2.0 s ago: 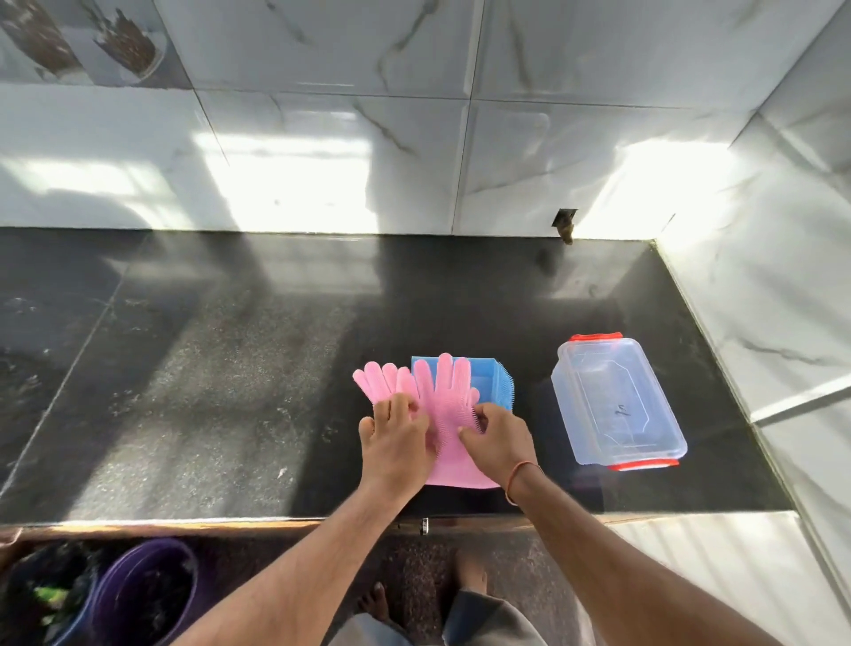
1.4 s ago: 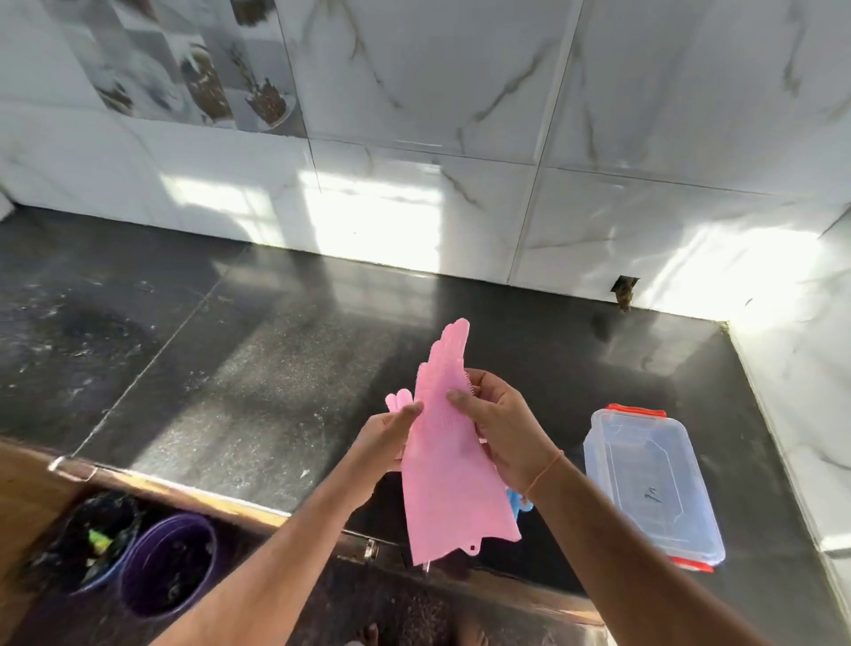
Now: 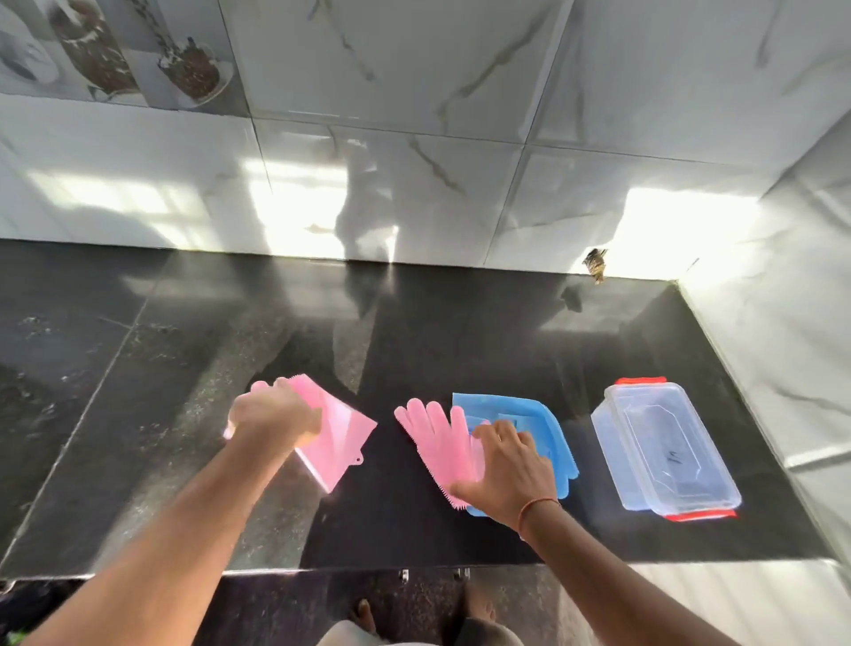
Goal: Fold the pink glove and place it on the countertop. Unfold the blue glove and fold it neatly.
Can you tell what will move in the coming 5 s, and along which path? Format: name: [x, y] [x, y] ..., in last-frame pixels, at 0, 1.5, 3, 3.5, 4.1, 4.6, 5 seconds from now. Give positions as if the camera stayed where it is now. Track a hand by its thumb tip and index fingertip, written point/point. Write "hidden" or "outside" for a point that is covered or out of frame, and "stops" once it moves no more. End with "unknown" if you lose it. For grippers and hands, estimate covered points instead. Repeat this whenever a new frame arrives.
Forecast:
pink rubber glove: [319, 426] [286, 418] stops
pink rubber glove: [445, 450] [252, 435] [244, 434] stops
blue rubber glove: [529, 437] [529, 437] [535, 404] [507, 375] [544, 428] [551, 446] [546, 453]
blue rubber glove: [505, 406] [505, 406] [505, 406] [505, 406] [505, 406] [505, 406] [511, 476]
left hand: [301, 403]/[280, 393] [284, 429]/[262, 409] [537, 410]/[549, 398] [497, 345]/[498, 347] [530, 378]/[522, 353] [513, 389]/[493, 361] [506, 484]/[490, 438]
right hand: [449, 486]/[475, 441] [429, 447]/[429, 434] [580, 361]/[564, 363] [527, 423]/[522, 399] [567, 446]/[565, 430] [584, 484]/[579, 450] [581, 494]/[575, 457]

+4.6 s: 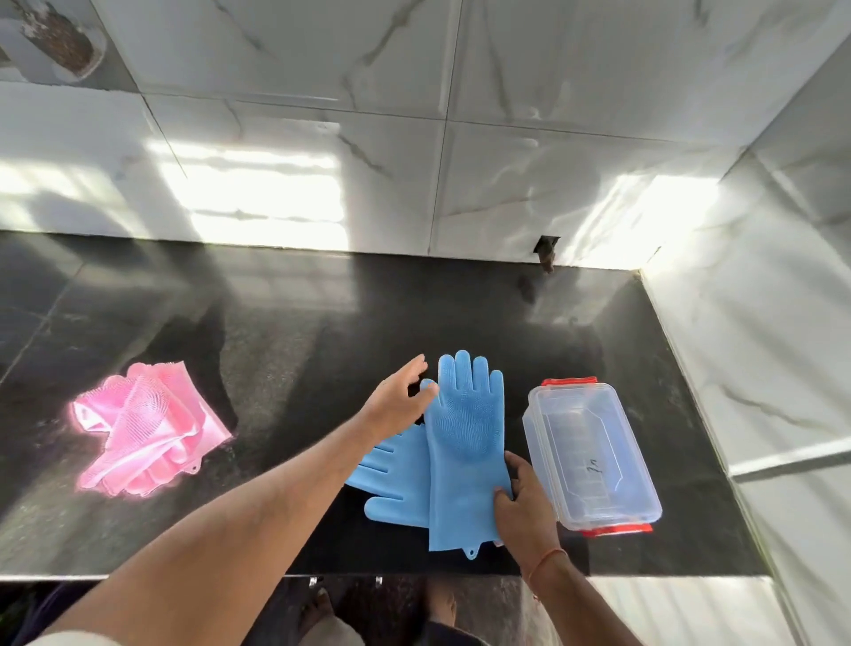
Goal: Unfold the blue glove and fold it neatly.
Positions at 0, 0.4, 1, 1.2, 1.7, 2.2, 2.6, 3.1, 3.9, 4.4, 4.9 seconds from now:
blue rubber glove: [467, 450] [463, 457] [454, 464] [447, 457] stops
blue rubber glove: [402, 480] [404, 485] [369, 481] [355, 485] [290, 488] [295, 485] [309, 488] [322, 445] [337, 469] stops
left hand: [433, 388]/[419, 357] [418, 489]/[409, 439] [337, 482]/[336, 430] [314, 482]/[320, 465] [301, 472]/[305, 415] [254, 416]/[265, 382] [268, 424]/[302, 411] [314, 419]/[310, 398] [349, 442]/[338, 385] [372, 436]/[363, 391] [373, 436]/[364, 390]
right hand: [500, 490]/[499, 455] [499, 500]/[498, 460] [494, 500]/[502, 466] [469, 513]/[484, 473] [297, 533]/[329, 422] [331, 423]/[313, 401] [314, 412]/[317, 420] [347, 448]/[387, 412] [392, 471]/[402, 453] [418, 435]/[422, 393] [417, 428]/[429, 391]

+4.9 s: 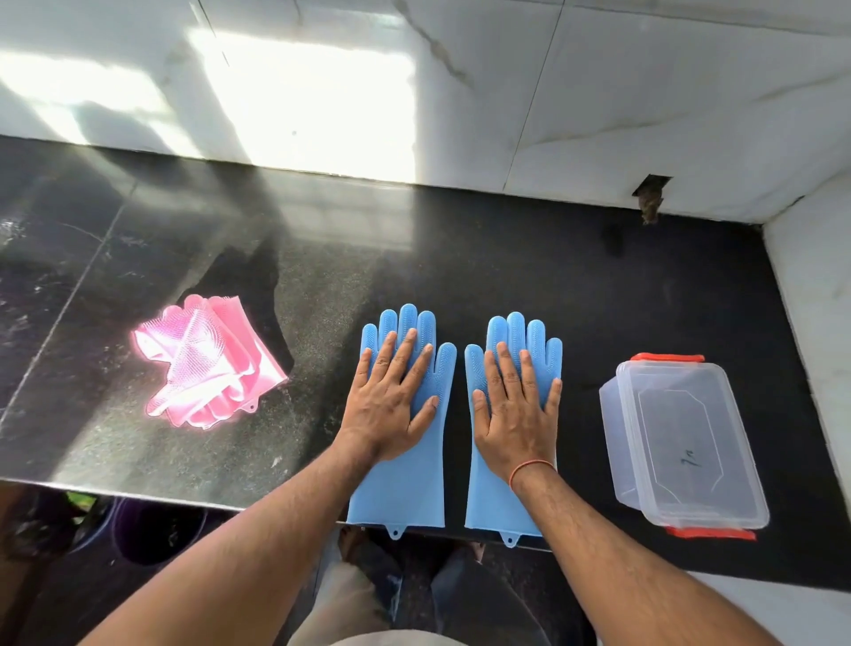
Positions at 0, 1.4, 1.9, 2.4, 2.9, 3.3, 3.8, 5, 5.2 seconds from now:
blue rubber glove: [512, 426] [511, 438] [439, 408] [395, 419] [390, 417] [389, 414] [390, 423] [400, 441] [400, 441]
left hand: [432, 394]/[424, 343] [549, 373]/[534, 378] [409, 340]/[406, 344] [364, 363]/[354, 337] [354, 363]/[348, 338] [356, 365]/[350, 324] [342, 455]/[342, 427] [380, 595]/[379, 510] [364, 557]/[386, 527]
right hand: [481, 390]/[495, 351] [527, 515]/[535, 522] [429, 514]/[428, 492] [377, 518]/[361, 498] [361, 514]/[350, 500] [359, 526]/[344, 497] [431, 501]/[440, 488] [455, 589]/[449, 531] [456, 570]/[450, 530]

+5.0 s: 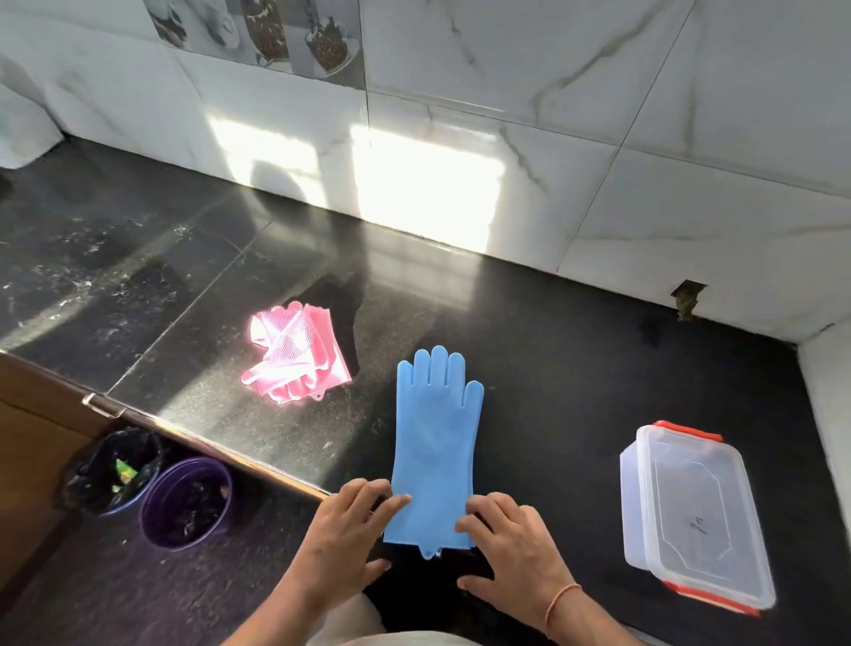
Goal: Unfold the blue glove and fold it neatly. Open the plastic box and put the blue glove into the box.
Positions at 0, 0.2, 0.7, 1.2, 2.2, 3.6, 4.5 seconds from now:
blue rubber glove: [435, 450] [434, 450] [433, 450] [427, 483] [434, 439] [431, 446] [431, 446]
blue rubber glove: hidden hidden hidden [420, 528] [432, 453] [431, 461] [431, 461]
clear plastic box with red clips: [691, 517] [691, 517] [691, 517] [691, 517] [691, 517] [691, 517] [662, 497]
clear plastic lid: [705, 514] [705, 514] [705, 514] [705, 514] [705, 514] [705, 514] [669, 493]
left hand: [390, 585]/[404, 506] [383, 546]/[408, 523] [402, 523]/[418, 520] [390, 511]/[403, 511] [412, 432]/[401, 397] [501, 427]/[528, 404] [629, 425]/[616, 428]
right hand: [460, 593]/[463, 539] [463, 577]/[464, 539] [474, 562]/[467, 546] [473, 536]/[467, 524] [464, 426]/[475, 402] [545, 498]/[563, 488] [730, 557]/[730, 550]

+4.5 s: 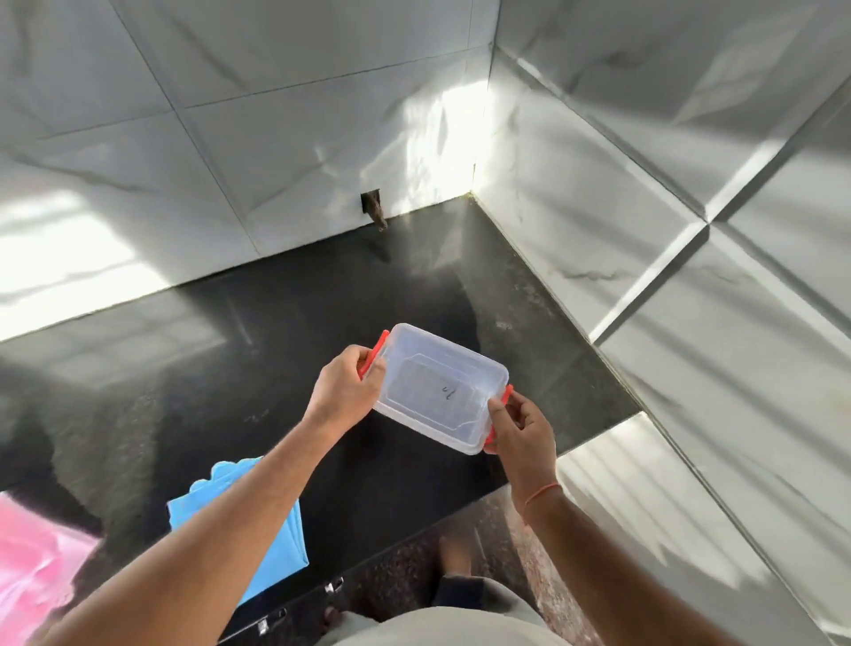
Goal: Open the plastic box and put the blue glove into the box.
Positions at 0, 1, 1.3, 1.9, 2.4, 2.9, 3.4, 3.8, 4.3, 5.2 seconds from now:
blue rubber glove: [253, 535] [253, 535] [253, 535] [253, 535] [253, 535] [253, 535] [253, 535] [253, 535] [253, 535] [240, 547]
clear plastic box with red clips: [437, 393] [389, 425] [388, 427] [388, 424] [393, 421] [391, 418] [393, 419] [397, 419] [395, 427] [395, 427]
clear plastic lid: [439, 386] [389, 419] [389, 421] [388, 418] [391, 416] [399, 357] [534, 352] [522, 351] [521, 343] [521, 343]
left hand: [381, 358]/[377, 366] [299, 442]/[327, 449] [326, 457]/[279, 418] [388, 474]/[349, 400] [388, 467]/[356, 408] [390, 469]/[358, 410] [391, 473]/[364, 403] [389, 482]/[361, 397] [337, 495]/[287, 418] [219, 542]/[213, 535]
right hand: [497, 398]/[497, 391] [461, 373]/[457, 402] [420, 382]/[430, 323] [427, 471]/[347, 391] [428, 463]/[346, 391] [413, 398]/[371, 326] [549, 321]/[514, 347] [549, 362]/[545, 350] [538, 391]/[539, 387] [265, 536]/[298, 508]

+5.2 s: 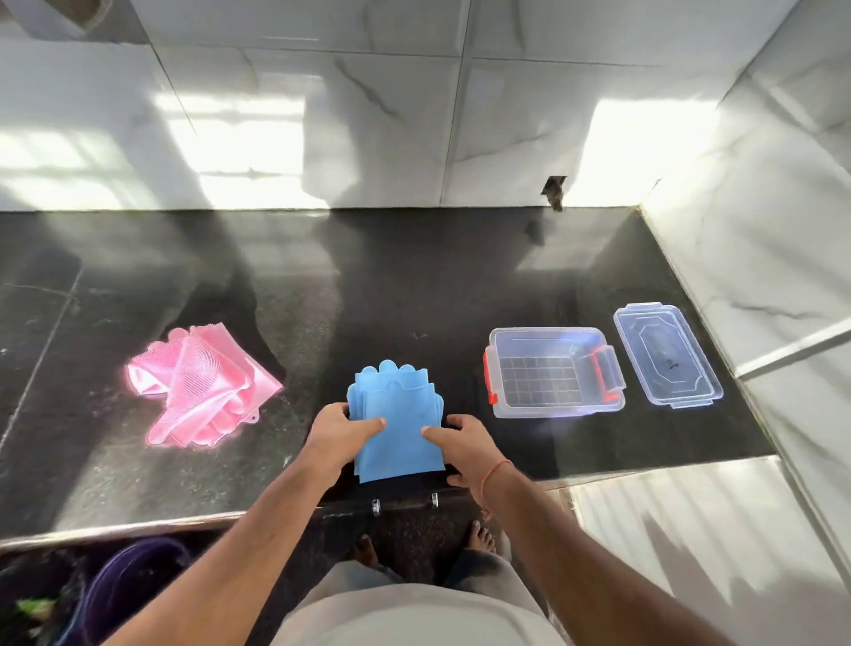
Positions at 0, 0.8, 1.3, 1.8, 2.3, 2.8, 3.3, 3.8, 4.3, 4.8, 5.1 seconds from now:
blue rubber glove: [395, 418] [441, 382] [560, 355] [555, 360] [567, 370] [556, 367] [540, 382] [551, 374] [608, 365] [616, 360] [619, 354]
blue rubber glove: [396, 432] [445, 397] [574, 363] [568, 367] [575, 376] [559, 374] [543, 388] [552, 379] [608, 369] [616, 363] [619, 358]
clear plastic box with red clips: [552, 373] [552, 373] [552, 373] [552, 373] [552, 373] [550, 376] [538, 378] [555, 374] [604, 361] [613, 352] [617, 351]
left hand: [381, 421]/[373, 415] [440, 384]/[428, 367] [554, 373]/[542, 364] [538, 389]/[540, 390] [554, 376]/[574, 356] [543, 384]/[546, 349] [520, 391]/[527, 376] [517, 358]/[531, 353] [584, 333]/[599, 332] [598, 336]/[614, 334] [595, 333]/[612, 333]
right hand: [423, 429]/[441, 421] [461, 395]/[480, 377] [589, 337]/[572, 320] [576, 337]/[546, 325] [556, 338]/[534, 314] [569, 380]/[557, 349] [563, 390]/[538, 367] [568, 394]/[559, 387] [600, 388]/[594, 389] [596, 382]/[589, 383] [599, 381]/[596, 380]

